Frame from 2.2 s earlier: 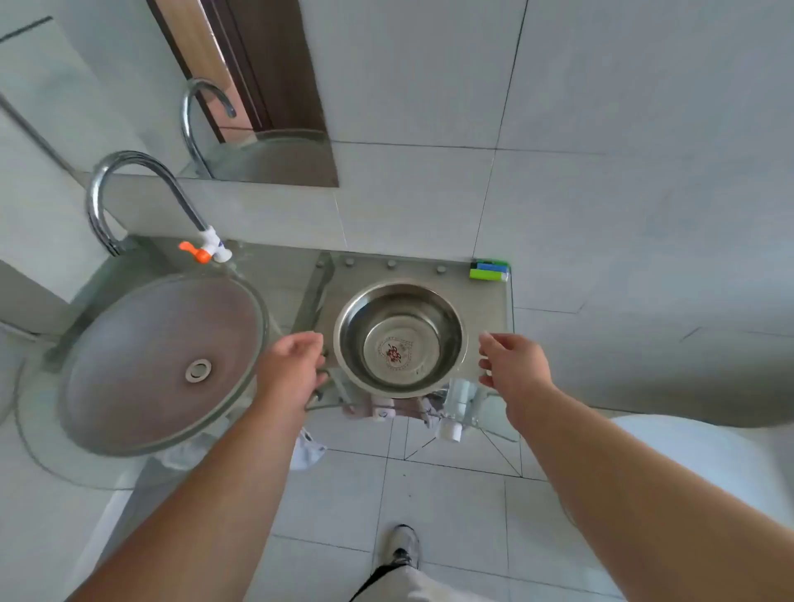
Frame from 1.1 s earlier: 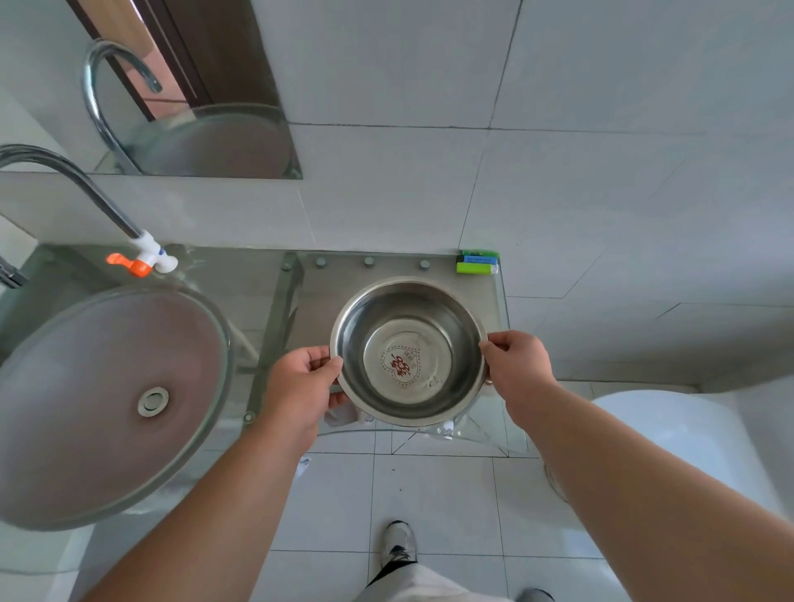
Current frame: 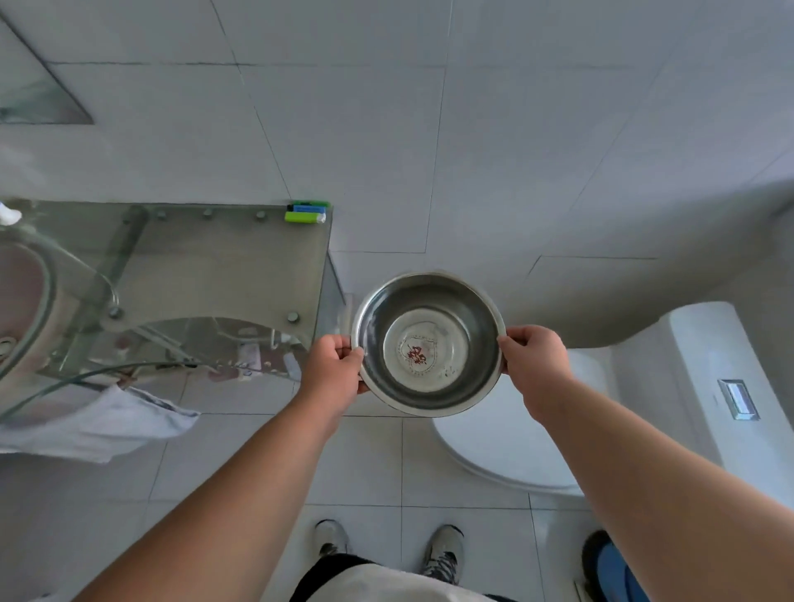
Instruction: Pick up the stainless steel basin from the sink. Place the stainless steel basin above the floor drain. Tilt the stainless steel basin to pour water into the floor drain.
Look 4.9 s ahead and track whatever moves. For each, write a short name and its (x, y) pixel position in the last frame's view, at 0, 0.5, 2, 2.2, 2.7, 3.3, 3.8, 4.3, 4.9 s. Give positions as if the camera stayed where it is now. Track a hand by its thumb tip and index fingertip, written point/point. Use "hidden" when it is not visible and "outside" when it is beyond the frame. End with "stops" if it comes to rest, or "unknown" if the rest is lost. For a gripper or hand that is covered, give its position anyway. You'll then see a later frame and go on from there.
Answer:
stainless steel basin: (428, 343) (401, 403) (372, 411) (371, 406) (372, 404) (369, 401) stops
left hand: (354, 349)/(356, 343) (343, 404)/(348, 404) (340, 407)/(342, 406) (341, 401)/(342, 400) (342, 396)/(343, 395) stops
right hand: (507, 348)/(492, 356) (459, 412)/(452, 416) (404, 421)/(402, 421) (402, 416)/(399, 416) (403, 412)/(402, 411) (399, 405)/(397, 406) stops

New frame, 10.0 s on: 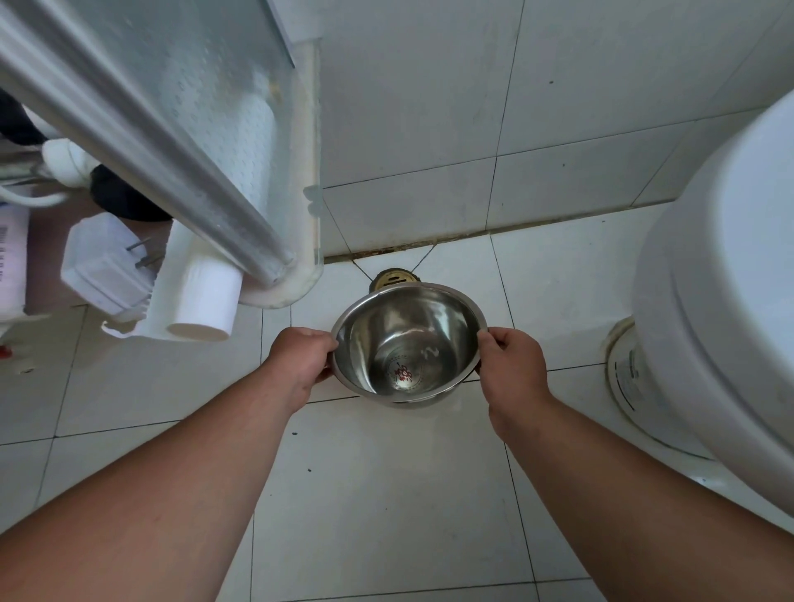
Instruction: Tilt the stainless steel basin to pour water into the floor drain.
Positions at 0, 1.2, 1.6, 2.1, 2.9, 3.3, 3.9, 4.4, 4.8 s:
stainless steel basin: (407, 345) (402, 344) (401, 344) (398, 344) (395, 340) (393, 335) (392, 331) (391, 322) (386, 318)
left hand: (330, 350)/(340, 347) (329, 344)/(335, 342) (327, 343)/(332, 342) (325, 345)/(330, 343) (322, 340)/(328, 340) (309, 314)/(326, 327) (303, 305)/(328, 324) (305, 296)/(327, 309) (301, 293)/(321, 302)
right hand: (485, 336)/(479, 361) (480, 328)/(460, 341) (476, 320)/(500, 309) (476, 315)/(498, 309) (474, 305)/(494, 303) (475, 302)/(484, 304) (488, 295)/(456, 314) (487, 283)/(447, 299) (481, 281)/(446, 297)

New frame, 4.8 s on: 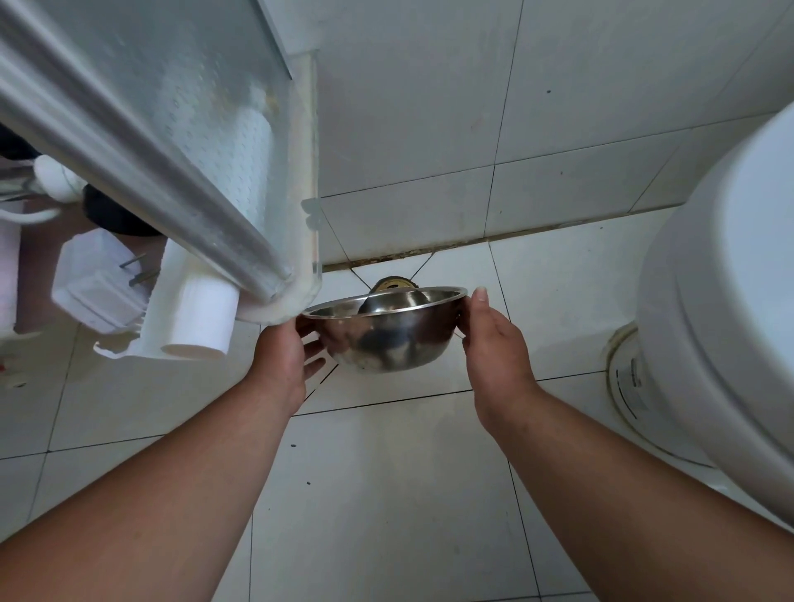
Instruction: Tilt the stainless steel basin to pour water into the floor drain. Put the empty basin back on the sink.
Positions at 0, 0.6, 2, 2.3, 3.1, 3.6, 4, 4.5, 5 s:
stainless steel basin: (386, 329) (384, 319) (390, 305) (395, 318) (444, 387) hidden hidden hidden hidden
left hand: (300, 304)/(320, 313) (287, 297)/(318, 304) (298, 281)/(329, 295) (328, 304)/(330, 301) (362, 399)/(361, 394) unknown
right hand: (481, 291)/(446, 307) (462, 287)/(439, 297) (476, 273)/(447, 297) (483, 289)/(467, 326) (537, 379)/(526, 406) unknown

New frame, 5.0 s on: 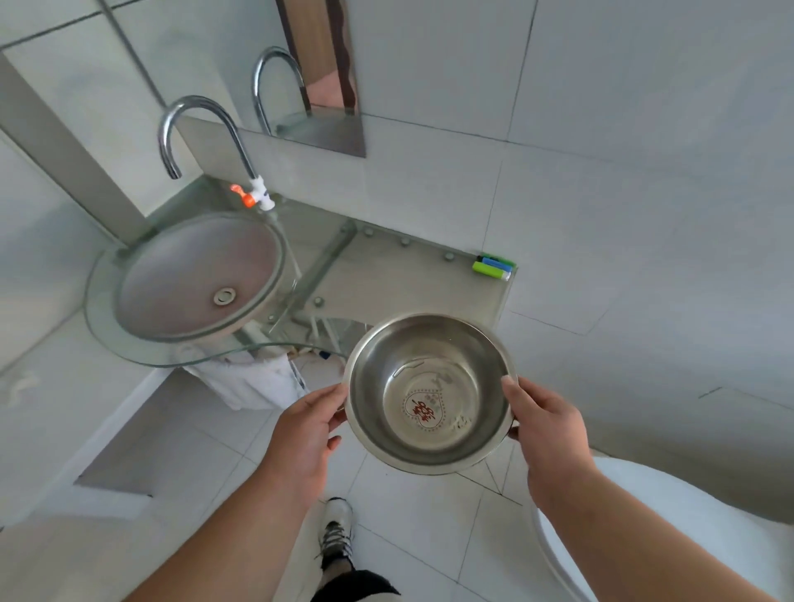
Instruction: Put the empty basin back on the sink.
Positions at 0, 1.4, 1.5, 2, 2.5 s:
stainless steel basin: (431, 393) (204, 280) stops
left hand: (343, 384)/(351, 381) (149, 280)/(171, 292) (150, 278)/(172, 291) (148, 275)/(173, 285) (150, 266)/(173, 279)
right hand: (502, 377)/(491, 376) (251, 280)/(246, 280) (255, 282)/(243, 279) (251, 279)/(241, 278) (247, 268)/(246, 271)

